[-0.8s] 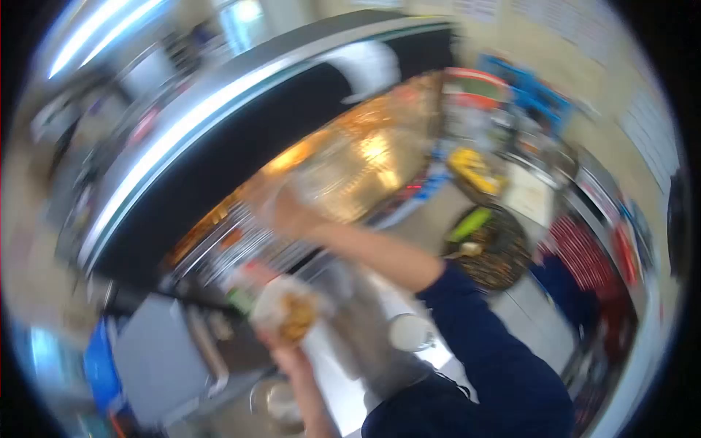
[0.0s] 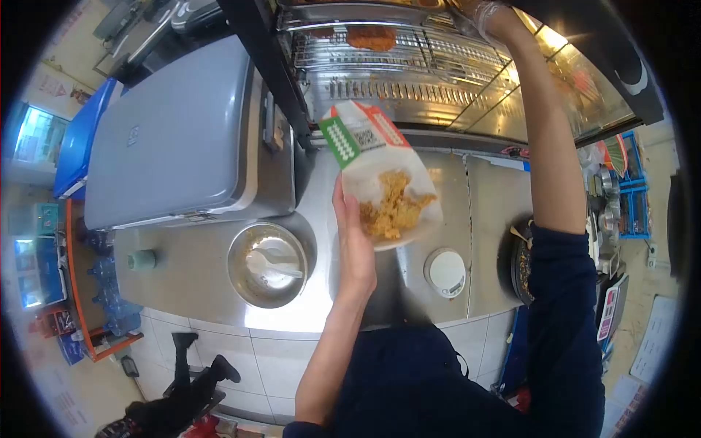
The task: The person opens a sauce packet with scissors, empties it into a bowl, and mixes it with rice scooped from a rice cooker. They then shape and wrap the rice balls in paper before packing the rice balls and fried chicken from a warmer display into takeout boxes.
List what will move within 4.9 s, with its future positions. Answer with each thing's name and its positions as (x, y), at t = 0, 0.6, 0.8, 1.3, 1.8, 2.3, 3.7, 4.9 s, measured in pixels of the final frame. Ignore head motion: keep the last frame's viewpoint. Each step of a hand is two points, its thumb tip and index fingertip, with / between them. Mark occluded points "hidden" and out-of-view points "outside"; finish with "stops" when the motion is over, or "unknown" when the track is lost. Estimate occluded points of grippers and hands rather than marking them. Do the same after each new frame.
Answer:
white, green and red takeout box: (381, 178) (413, 114) (394, 114) (361, 119) (343, 152) (437, 174) (637, 306) (642, 305)
golden fried chicken piece: hidden (448, 50) (410, 134) (385, 151) (373, 170) (414, 178) hidden hidden
golden fried chicken piece: hidden hidden hidden hidden (482, 6) (448, 161) hidden hidden
left hand: (347, 194)/(348, 173) (386, 124)/(379, 110) (368, 140)/(366, 121) (362, 156)/(349, 137) (350, 178)/(341, 158) (390, 183)/(380, 156) (634, 291)/(630, 291) (630, 301)/(630, 301)
right hand: outside (455, 79)/(446, 48) (469, 100)/(451, 78) outside (476, 10)/(473, 3) (479, 220)/(464, 206) (546, 393)/(542, 391) (586, 368)/(582, 366)

